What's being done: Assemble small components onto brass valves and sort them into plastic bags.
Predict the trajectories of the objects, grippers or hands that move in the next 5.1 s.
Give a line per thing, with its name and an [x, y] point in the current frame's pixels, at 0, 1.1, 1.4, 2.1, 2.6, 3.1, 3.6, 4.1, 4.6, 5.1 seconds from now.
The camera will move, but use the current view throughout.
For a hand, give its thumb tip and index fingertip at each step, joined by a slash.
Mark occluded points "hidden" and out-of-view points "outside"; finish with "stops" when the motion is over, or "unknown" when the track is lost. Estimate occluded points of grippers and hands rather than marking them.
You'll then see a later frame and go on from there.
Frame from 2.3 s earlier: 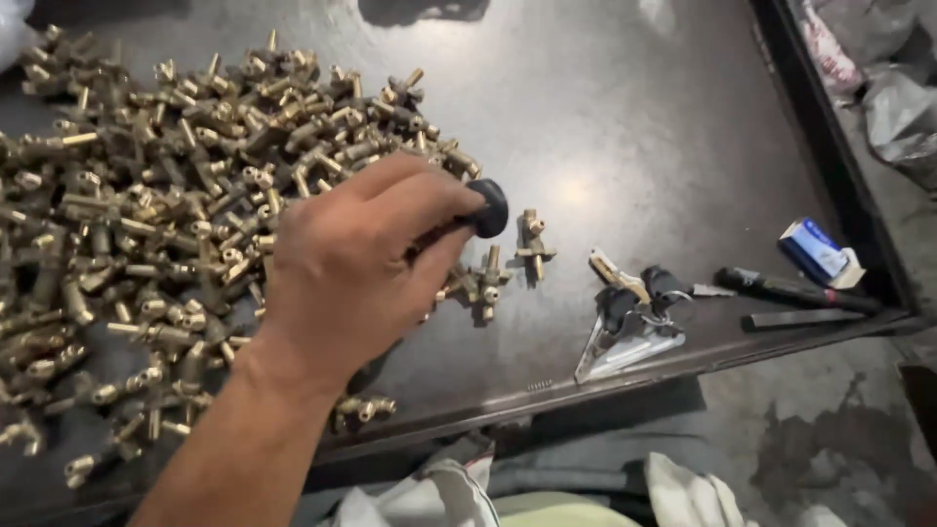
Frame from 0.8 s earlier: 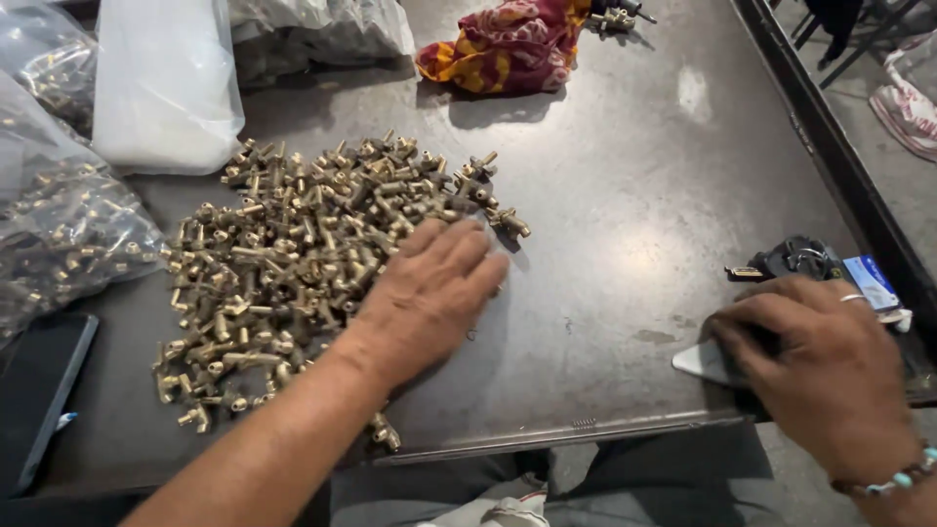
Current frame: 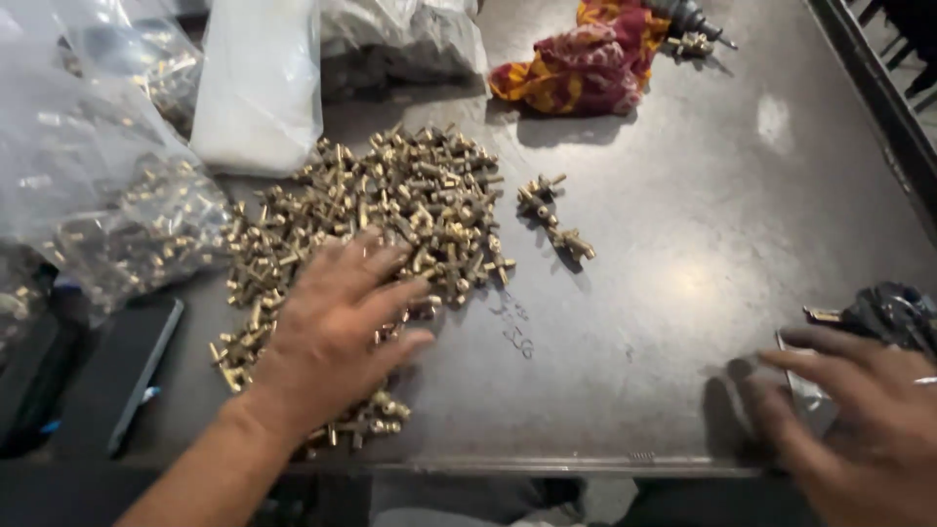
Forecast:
folded stack of plastic bags: [261, 85] [624, 182] [759, 218] [766, 106] stops
clear plastic bag: hidden hidden hidden hidden hidden hidden [779, 82] [709, 129] [761, 230] [758, 277]
pile of brass valves: [366, 249] [340, 236] stops
right hand: [761, 387]/[776, 353] [696, 356]/[712, 309] [925, 162]/[755, 145] [738, 189]/[715, 153] [683, 145]/[684, 133] [716, 151]/[727, 148] [708, 145]/[711, 138] [764, 62]/[771, 51] [895, 22]/[879, 48] [590, 317]/[643, 277]

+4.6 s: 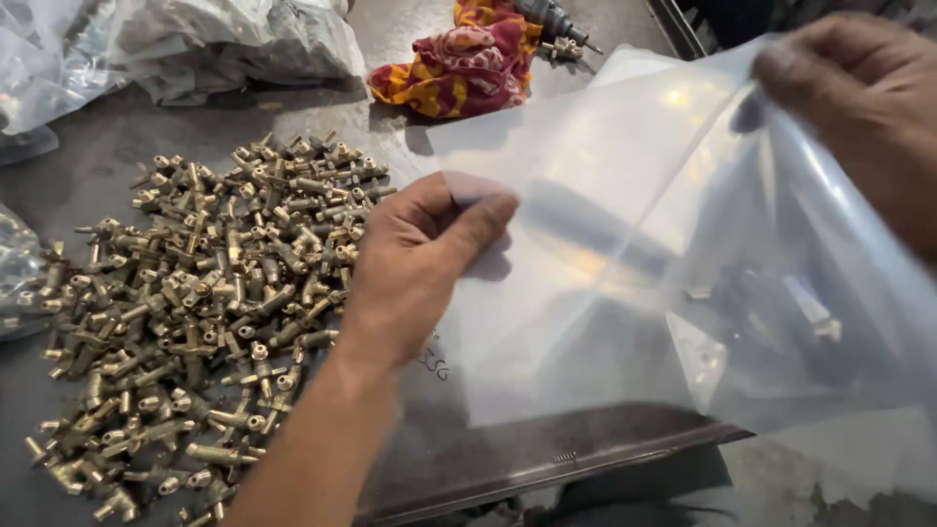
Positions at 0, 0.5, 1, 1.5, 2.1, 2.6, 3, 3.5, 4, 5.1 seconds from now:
clear plastic bag: [674, 256] [671, 298] [685, 294] [703, 289] [704, 270] [663, 253] [691, 248] [699, 243] [693, 231] [698, 235]
handful of brass valves: hidden hidden hidden hidden hidden hidden hidden [451, 309] [469, 324] [486, 325]
left hand: [503, 209]/[510, 207] [530, 258]/[490, 287] [526, 278]/[508, 262] [515, 290]/[543, 246] [518, 312]/[542, 263] [440, 306]/[440, 259] [423, 365]/[445, 288] [428, 394]/[440, 283] [412, 347]/[446, 263] [486, 298]/[487, 272]
right hand: [764, 59]/[749, 82] [519, 359]/[566, 308] [562, 304]/[590, 288] [621, 317]/[581, 294] [631, 320]/[603, 295] [606, 276]/[591, 231] [604, 267]/[591, 218] [605, 262]/[589, 216] [613, 247]/[603, 209] [614, 247]/[600, 206]

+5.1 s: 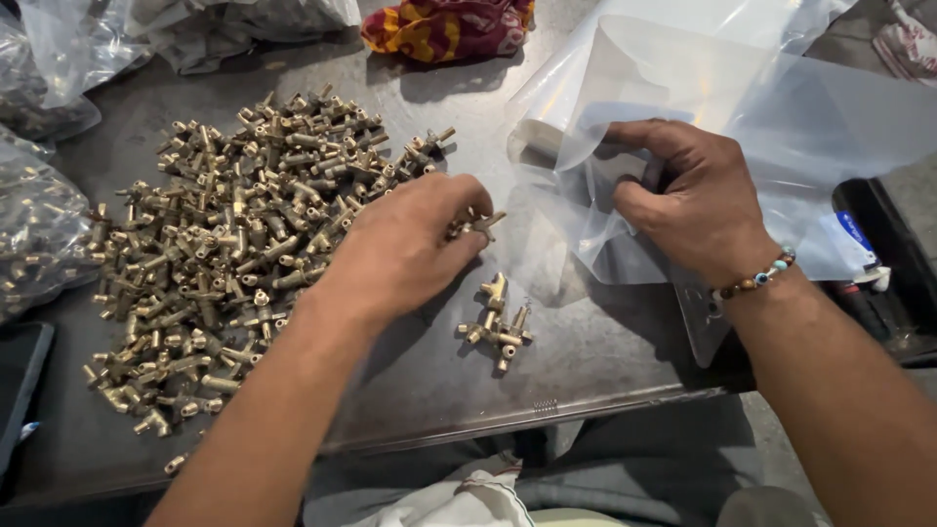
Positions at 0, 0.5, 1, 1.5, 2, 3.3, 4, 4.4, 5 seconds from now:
clear plastic bag: [717, 161] [680, 211] [643, 238] [639, 228] [643, 217] [595, 182] [589, 185] [585, 183] [583, 177]
handful of brass valves: [483, 271] [507, 344] [448, 306] [526, 239] [522, 238] hidden hidden hidden hidden
handful of brass valves: hidden hidden hidden hidden hidden [325, 249] [444, 318] [453, 368] [405, 378]
left hand: [481, 244]/[483, 217] [518, 358]/[519, 326] [481, 330]/[483, 287] [538, 261]/[524, 168] [475, 351]/[460, 319] [351, 295]/[333, 219] [376, 351]/[377, 290] [439, 418]/[441, 370] [393, 382]/[378, 341]
right hand: [622, 184]/[605, 138] [571, 250]/[542, 199] [530, 296]/[508, 227] [550, 301]/[524, 193] [540, 295]/[523, 173] [590, 189]/[591, 78] [605, 164]/[617, 69] [600, 168]/[604, 72] [599, 165]/[603, 72]

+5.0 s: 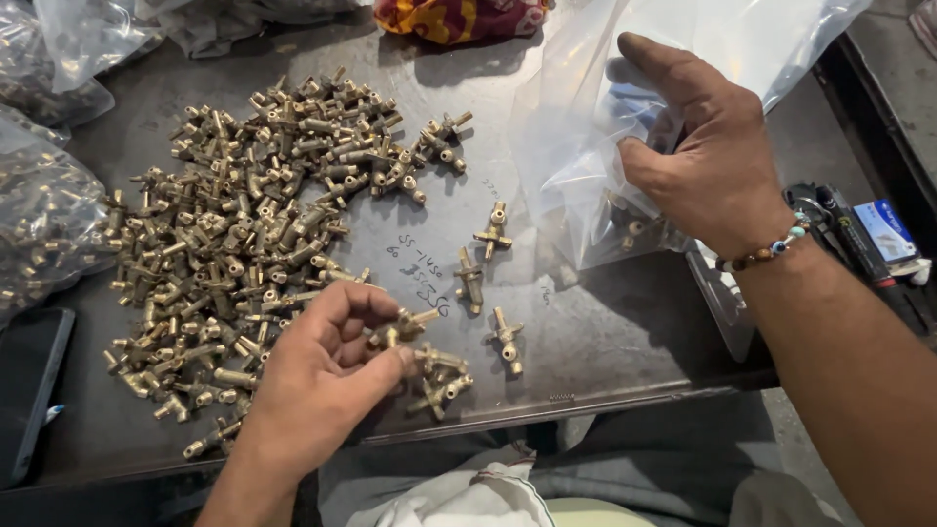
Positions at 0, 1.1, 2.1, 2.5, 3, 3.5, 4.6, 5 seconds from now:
clear plastic bag: [608, 154] [586, 165] [621, 185] [626, 126] [615, 147] stops
handful of brass valves: [425, 359] [506, 345] [586, 184] hidden hidden hidden hidden hidden
handful of brass valves: hidden hidden hidden hidden [446, 150] [469, 256] [486, 269] [483, 270]
left hand: [413, 362]/[398, 322] [523, 367]/[526, 319] [566, 232]/[590, 126] [457, 135]/[460, 113] [440, 197]/[454, 115] [435, 312]/[435, 210] [450, 170]/[473, 163] [465, 276]/[467, 241]
right hand: [625, 140]/[630, 40] [612, 171]/[587, 94] [601, 217]/[575, 88] [722, 87]/outside [674, 119]/[680, 23] [672, 121]/[678, 19] [669, 123]/[672, 25] [671, 126]/[669, 27]

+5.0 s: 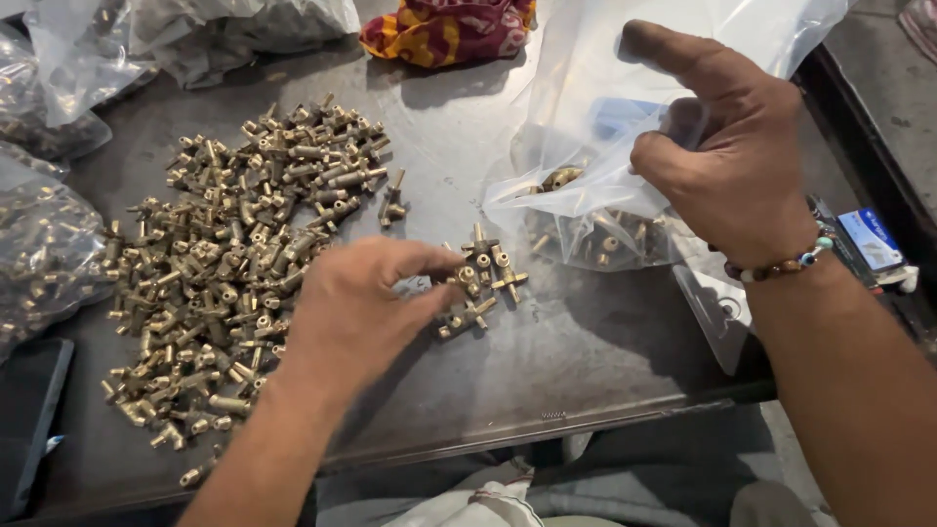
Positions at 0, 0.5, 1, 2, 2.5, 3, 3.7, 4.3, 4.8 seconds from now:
clear plastic bag: [593, 164] [588, 163] [585, 155] [595, 163] [559, 79] [554, 161] [562, 161] stops
handful of brass valves: [474, 284] [486, 290] [491, 324] [559, 146] hidden hidden hidden hidden hidden
handful of brass valves: hidden hidden hidden hidden hidden [285, 288] [409, 325] [409, 325] [431, 319]
left hand: [454, 292]/[454, 257] [518, 352]/[516, 241] [519, 330]/[492, 305] [582, 155]/[567, 102] [417, 48]/[435, 12] [316, 329]/[303, 242] [336, 360]/[330, 291] [360, 288]/[381, 263] [428, 342]/[426, 317]
right hand: [645, 138]/[636, 44] [639, 141]/[629, 41] [628, 154]/[618, 48] [614, 176]/[604, 67] [657, 65]/outside [583, 151]/[564, 56] [588, 152]/[565, 61] stops

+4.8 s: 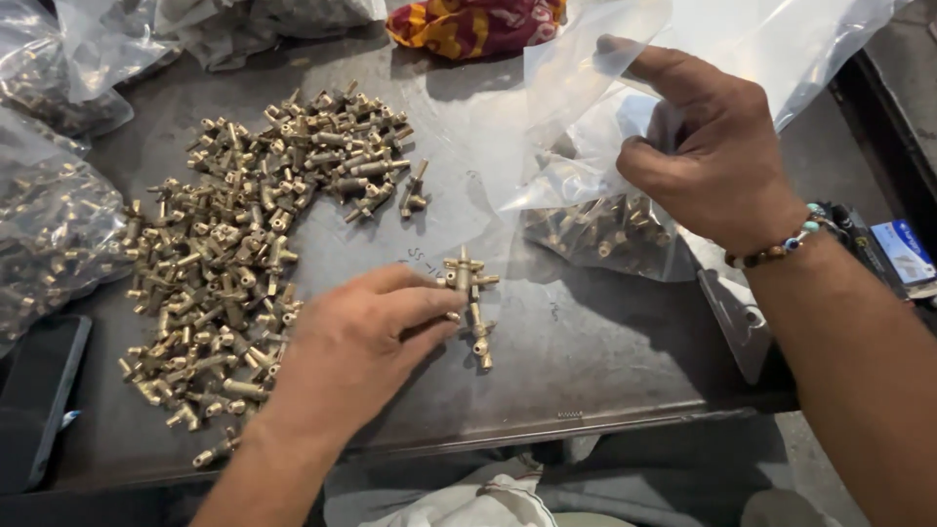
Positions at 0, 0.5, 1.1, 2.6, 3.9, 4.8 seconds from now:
clear plastic bag: [597, 158] [594, 154] [594, 155] [593, 140] [589, 166] [593, 170]
handful of brass valves: [466, 300] [471, 326] [472, 324] [493, 167] hidden hidden
handful of brass valves: hidden hidden hidden hidden [335, 349] [482, 355]
left hand: [452, 327]/[450, 303] [459, 301]/[441, 279] [421, 242]/[427, 226] [556, 234]/[509, 167] [338, 404]/[327, 306] [423, 391]/[423, 323]
right hand: [624, 147]/[604, 56] [622, 144]/[604, 56] [622, 146]/[602, 54] [610, 157]/[595, 26] [615, 120]/[620, 11] [616, 130]/[612, 36]

